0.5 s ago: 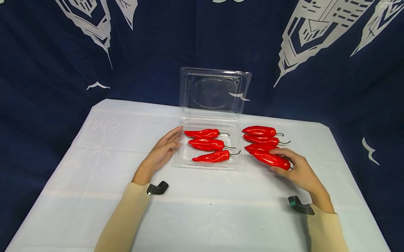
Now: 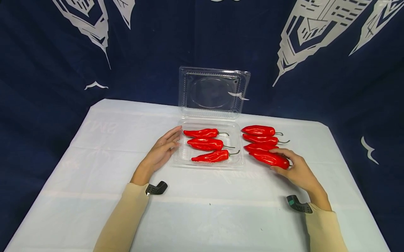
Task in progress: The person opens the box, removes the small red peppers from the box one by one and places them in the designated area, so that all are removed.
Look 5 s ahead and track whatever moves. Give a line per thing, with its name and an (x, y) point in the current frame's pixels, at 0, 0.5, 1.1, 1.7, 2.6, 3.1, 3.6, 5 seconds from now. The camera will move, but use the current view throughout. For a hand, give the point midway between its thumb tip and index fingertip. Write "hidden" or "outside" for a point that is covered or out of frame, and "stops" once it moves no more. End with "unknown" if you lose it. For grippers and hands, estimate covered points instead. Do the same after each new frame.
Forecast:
right hand: (274, 162) (273, 163) (272, 163) (273, 163) (275, 161) (274, 160) (272, 157) (240, 147)

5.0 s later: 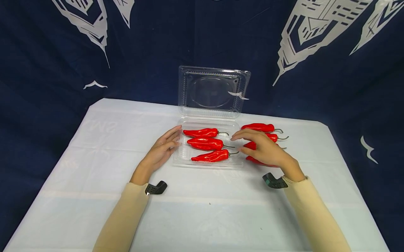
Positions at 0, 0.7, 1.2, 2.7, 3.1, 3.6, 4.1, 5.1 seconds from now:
red pepper: (206, 144) (206, 144) (205, 143) (203, 146) (203, 146) (203, 145) (205, 143) (214, 137)
right hand: (240, 146) (222, 143) (214, 140) (211, 148) (211, 148) (211, 147) (213, 145) (221, 138)

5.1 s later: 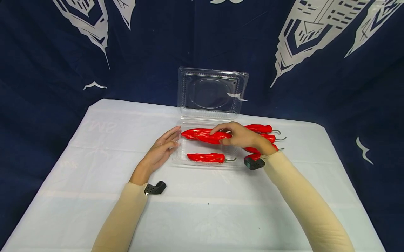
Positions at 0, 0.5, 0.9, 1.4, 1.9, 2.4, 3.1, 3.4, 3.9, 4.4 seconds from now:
red pepper: (213, 137) (222, 134) (229, 132) (242, 129) (256, 127) (258, 121) (259, 115) (259, 114) (257, 115) (255, 118)
right hand: (220, 139) (228, 136) (236, 135) (248, 132) (262, 130) (265, 123) (266, 118) (265, 116) (262, 117) (262, 119)

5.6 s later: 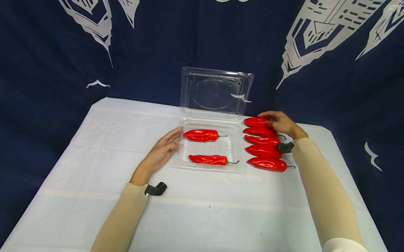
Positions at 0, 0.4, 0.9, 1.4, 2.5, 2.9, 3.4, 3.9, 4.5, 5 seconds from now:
right hand: (267, 121) (271, 118) (272, 115) (268, 116) (238, 133) (229, 142) (221, 149) (216, 153) (212, 156) (211, 156)

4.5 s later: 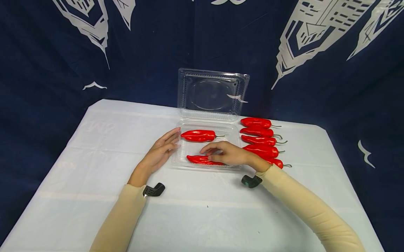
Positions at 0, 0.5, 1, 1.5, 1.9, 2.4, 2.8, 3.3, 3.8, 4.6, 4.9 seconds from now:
red pepper: (206, 160) (206, 160) (206, 159) (207, 157) (208, 157) (214, 148) (221, 148) (239, 146) (253, 154) (276, 167) (280, 170)
right hand: (210, 156) (209, 156) (208, 157) (208, 155) (210, 155) (215, 148) (222, 147) (241, 146) (254, 152) (279, 165) (282, 168)

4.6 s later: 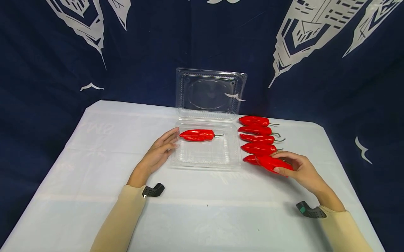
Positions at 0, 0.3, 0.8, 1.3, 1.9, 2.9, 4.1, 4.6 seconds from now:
red pepper: (275, 165) (279, 168) (274, 173) (271, 174) (267, 175) stops
right hand: (277, 163) (281, 166) (277, 172) (274, 174) (271, 175) (274, 174) (277, 170) (272, 164)

